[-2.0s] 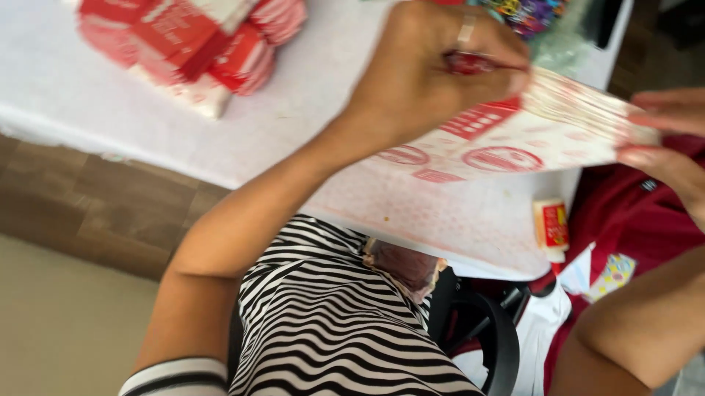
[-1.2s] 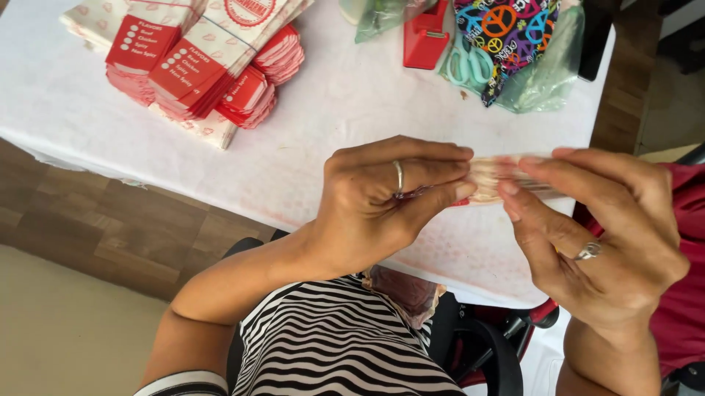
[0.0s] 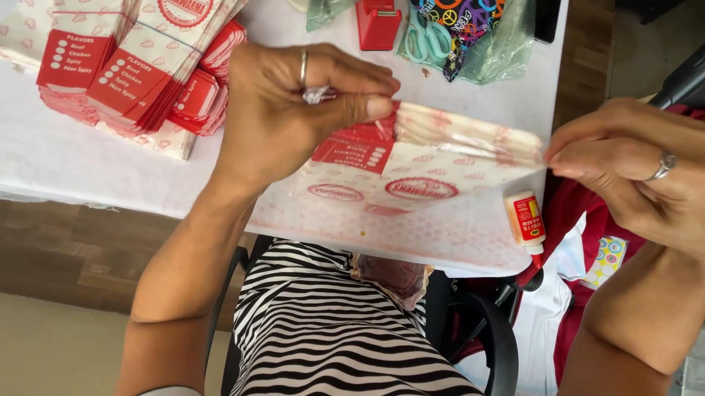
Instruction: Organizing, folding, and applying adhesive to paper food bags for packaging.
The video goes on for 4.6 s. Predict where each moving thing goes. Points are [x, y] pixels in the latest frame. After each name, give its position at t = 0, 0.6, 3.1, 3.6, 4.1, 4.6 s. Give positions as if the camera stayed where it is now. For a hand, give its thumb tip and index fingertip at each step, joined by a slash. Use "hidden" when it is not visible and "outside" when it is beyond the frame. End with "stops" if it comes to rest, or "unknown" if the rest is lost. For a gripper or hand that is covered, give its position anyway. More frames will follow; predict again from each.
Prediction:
plastic-wrapped stack of red and white paper bags: [413, 154] [405, 132] [333, 119] [473, 95] [373, 247] [461, 201]
left hand: [396, 104]/[385, 91] [407, 81]/[394, 73] [353, 83]/[366, 33] [419, 107]/[456, 33] unknown
right hand: [570, 161]/[555, 160] [413, 158]/[433, 81] [429, 99]/[437, 88] [506, 27]/[526, 54] [524, 201]/[479, 185] [561, 143]/[543, 136]

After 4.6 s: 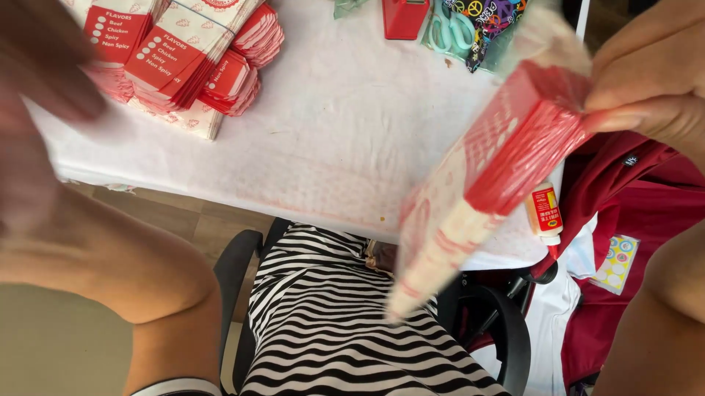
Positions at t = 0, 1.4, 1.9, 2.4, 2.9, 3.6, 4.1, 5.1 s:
plastic-wrapped stack of red and white paper bags: [490, 176] [454, 146] [475, 113] [462, 111] [460, 110] [481, 105] stops
left hand: [336, 100]/[333, 44] [557, 145]/[525, 22] [476, 95]/[476, 30] [444, 94]/[445, 63] [428, 87]/[442, 73] [415, 142]/[422, 142] [423, 141]/[423, 140] [416, 136]/[421, 134]
right hand: [597, 115]/[576, 111] [542, 31]/[533, 39] [485, 52]/[474, 48] [453, 63]/[468, 46] [462, 63]/[462, 52] [446, 8]/[439, 7] outside/[417, 3] [408, 37]/[410, 45]

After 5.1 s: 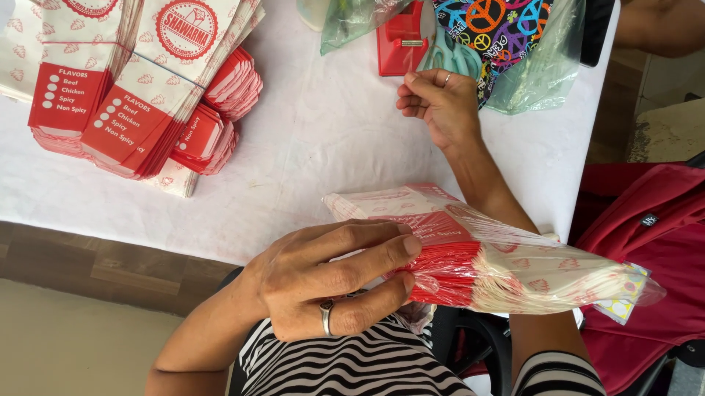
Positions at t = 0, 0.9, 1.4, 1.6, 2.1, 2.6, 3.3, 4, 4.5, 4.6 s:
plastic-wrapped stack of red and white paper bags: [474, 253] [406, 236] [366, 254] [373, 246] [397, 236] [442, 298] [476, 260] [442, 223] [466, 241] [493, 256]
left hand: [395, 289]/[402, 284] [328, 191]/[392, 178] [317, 232]/[390, 191] [355, 227]/[393, 190] [396, 204]/[395, 200] [389, 271]/[392, 272] [375, 262]/[405, 259] [451, 222]/[457, 175] [450, 234]/[453, 201] [448, 259]/[451, 223]
right hand: [407, 74]/[408, 83] [620, 129]/[589, 169] [435, 177]/[442, 186] [424, 164]/[424, 163] [472, 179]/[446, 175] [460, 182]/[435, 127] [405, 208]/[382, 176] [470, 239]/[474, 173] [529, 246]/[527, 173] [650, 166]/[626, 99]

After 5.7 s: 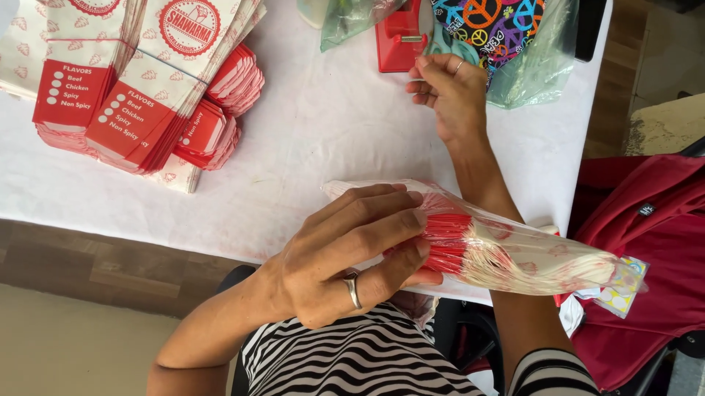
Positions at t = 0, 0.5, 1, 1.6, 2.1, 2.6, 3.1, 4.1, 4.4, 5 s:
plastic-wrapped stack of red and white paper bags: [474, 242] [473, 245] [482, 218] [421, 221] [432, 219] [446, 289] [441, 271] [455, 200] [453, 210] [482, 329]
strip of clear tape: [416, 52] [409, 57] hidden hidden hidden [470, 234] hidden hidden hidden hidden
left hand: [434, 276]/[417, 251] [442, 275]/[420, 246] [411, 237]/[420, 201] [400, 226]/[409, 188] [436, 209]/[420, 185] [411, 270]/[403, 265] [408, 254]/[403, 241] [459, 158]/[446, 140] [463, 194]/[488, 163] [463, 324]/[457, 304]
right hand: [420, 58]/[419, 65] [403, 71]/[403, 74] [575, 26]/[574, 36] [527, 169]/[559, 186] [524, 157]/[545, 171] [488, 205]/[466, 186] [434, 180]/[423, 166] [543, 182]/[570, 170] [557, 210]/[585, 187] [636, 257]/[650, 246]

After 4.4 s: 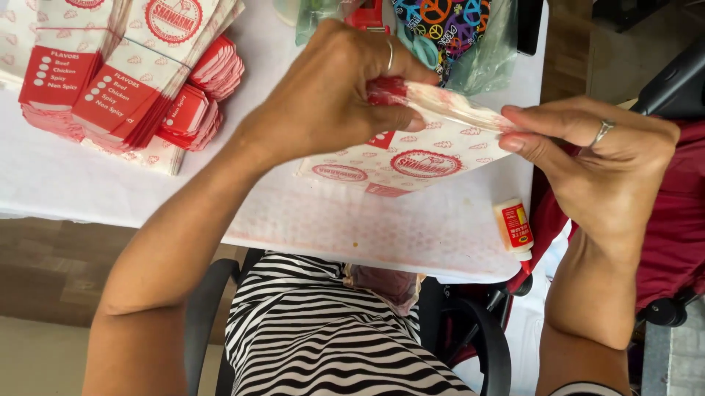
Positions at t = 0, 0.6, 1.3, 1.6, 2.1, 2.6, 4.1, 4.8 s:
plastic-wrapped stack of red and white paper bags: [413, 143] [433, 205] [418, 162] [416, 158] [422, 161] [399, 153] [413, 207] [424, 207]
strip of clear tape: hidden hidden hidden [383, 45] [441, 58] [534, 80] hidden hidden
left hand: [419, 124]/[435, 90] [417, 200]/[413, 191] [391, 165]/[396, 157] [389, 163]/[393, 156] [397, 164]/[398, 152] [376, 153]/[395, 108] [384, 203]/[394, 194] [418, 183]/[433, 179]
right hand: [498, 136]/[516, 111] [569, 176]/[576, 161] [375, 20]/[379, 28] [384, 52]/[384, 60] [397, 60]/[393, 60] [551, 76]/[545, 67] [420, 182]/[419, 177] [465, 204]/[485, 209]

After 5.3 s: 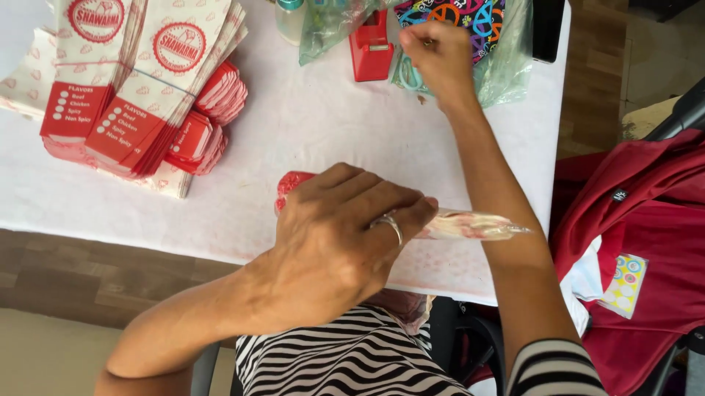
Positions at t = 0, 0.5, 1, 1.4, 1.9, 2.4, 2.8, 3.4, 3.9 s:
plastic-wrapped stack of red and white paper bags: [424, 220] [417, 209] [416, 212] [414, 193] [387, 207] [372, 216] [387, 230] [404, 215] [370, 187]
strip of clear tape: hidden hidden [381, 65] [406, 104] [482, 221] hidden hidden hidden hidden
left hand: [404, 219]/[430, 207] [418, 216]/[428, 197] [423, 215]/[431, 202] [420, 192]/[436, 167] [393, 169]/[435, 155] [419, 202]/[432, 169] [419, 226]/[427, 239] [422, 226]/[470, 196] [469, 236]/[468, 200]
right hand: [402, 37]/[400, 41] [383, 41]/[388, 52] [380, 79]/[381, 80] [471, 54]/[479, 53] [501, 209]/[533, 206] [508, 168]/[524, 201] [493, 207]/[466, 189] [531, 232]/[506, 191] [503, 180]/[519, 189]

